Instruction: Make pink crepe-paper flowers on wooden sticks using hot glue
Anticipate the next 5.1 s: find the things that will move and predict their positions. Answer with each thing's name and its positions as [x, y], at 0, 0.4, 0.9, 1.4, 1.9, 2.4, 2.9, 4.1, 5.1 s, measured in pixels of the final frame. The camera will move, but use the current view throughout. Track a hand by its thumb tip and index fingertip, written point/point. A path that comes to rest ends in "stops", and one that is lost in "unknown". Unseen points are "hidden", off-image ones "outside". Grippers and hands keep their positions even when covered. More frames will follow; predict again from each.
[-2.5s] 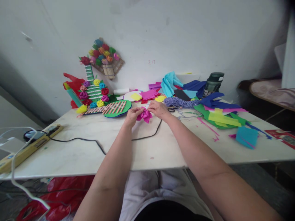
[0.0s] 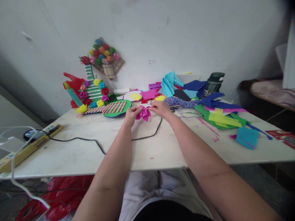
thin wooden stick: [162, 107] [163, 108] [163, 107] [162, 107] hidden hidden hidden [156, 105] [156, 106]
left hand: [144, 108]/[142, 110] [143, 108]/[142, 109] [143, 108]/[141, 109] [142, 108]/[142, 109] [146, 110]/[145, 110] [146, 109]/[146, 111] [148, 113]/[146, 110] [145, 112]/[143, 109] [144, 112]/[141, 110]

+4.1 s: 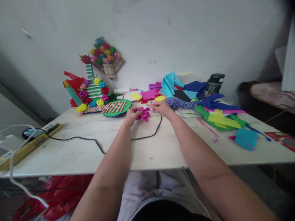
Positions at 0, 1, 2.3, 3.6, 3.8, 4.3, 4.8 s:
thin wooden stick: [156, 106] [156, 106] hidden hidden hidden [157, 104] [163, 106]
right hand: [149, 106]/[149, 109] [150, 107]/[153, 110] [153, 103]/[154, 109] [149, 112]/[149, 113] [149, 111]/[150, 114] [152, 104]/[153, 108] [164, 101]/[164, 105]

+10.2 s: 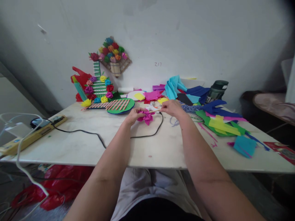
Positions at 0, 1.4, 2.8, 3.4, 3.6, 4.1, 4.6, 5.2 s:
pink crepe-paper flower: [147, 116] [144, 111] [151, 107] [150, 113] [150, 116] [146, 112] [146, 113] [144, 113]
thin wooden stick: [158, 110] [155, 100] [159, 96] [154, 99] [152, 102] [162, 96] [157, 102] [158, 104]
left hand: [146, 115]/[147, 112] [143, 110]/[139, 101] [151, 112]/[148, 109] [147, 110]/[147, 103] [148, 115]/[148, 107] [144, 111]/[141, 102] [145, 112]/[145, 107] [141, 108]/[144, 107]
right hand: [160, 110]/[162, 110] [159, 104]/[161, 107] [156, 107]/[161, 107] [155, 110]/[159, 110] [153, 111]/[156, 112] [160, 102]/[162, 109] [161, 102]/[161, 109] [160, 108]/[162, 110]

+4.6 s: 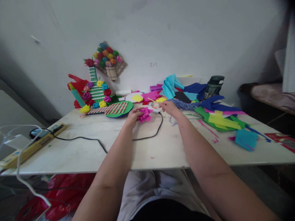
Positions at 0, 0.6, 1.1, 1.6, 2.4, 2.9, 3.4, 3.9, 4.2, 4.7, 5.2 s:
pink crepe-paper flower: [145, 114] [143, 115] [145, 115] [146, 112] [147, 112] [149, 112] stops
left hand: [143, 113]/[143, 108] [139, 110]/[142, 109] [140, 115]/[143, 111] [142, 114]/[144, 108] [146, 115]/[145, 108] [147, 115]/[146, 109] [149, 115]/[147, 105] [149, 113]/[146, 109] [148, 114]/[146, 114] [148, 115]/[147, 115] [148, 113]/[144, 116]
right hand: [159, 103]/[160, 109] [158, 108]/[161, 110] [161, 106]/[161, 108] [159, 103]/[159, 108] [156, 107]/[160, 112] [155, 111]/[154, 110] [155, 113]/[154, 110] [154, 113]/[154, 110] [154, 113]/[154, 110] [154, 113]/[155, 110] [154, 106]/[155, 105]

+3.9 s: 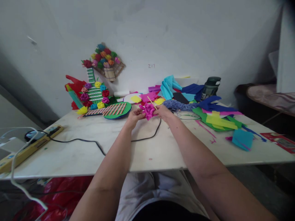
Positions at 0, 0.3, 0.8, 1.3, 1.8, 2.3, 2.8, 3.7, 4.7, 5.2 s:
pink crepe-paper flower: [148, 110] [148, 111] [148, 111] [147, 111] [146, 112] [147, 112] [144, 112] [147, 115] [144, 112] [139, 109]
thin wooden stick: [153, 103] [153, 103] [153, 104] [155, 98] [145, 106] [145, 106] [143, 108] [144, 108] [149, 109] [147, 108]
left hand: [147, 114]/[145, 110] [147, 115]/[144, 115] [147, 116]/[145, 116] [146, 114]/[142, 117] [150, 114]/[145, 117] [149, 114]/[144, 117] [150, 115]/[146, 117] [148, 118]/[145, 120] [147, 114]/[143, 117] [141, 112]/[139, 115]
right hand: [152, 114]/[153, 111] [152, 114]/[153, 111] [152, 114]/[153, 111] [153, 107]/[153, 106] [149, 112]/[149, 112] stops

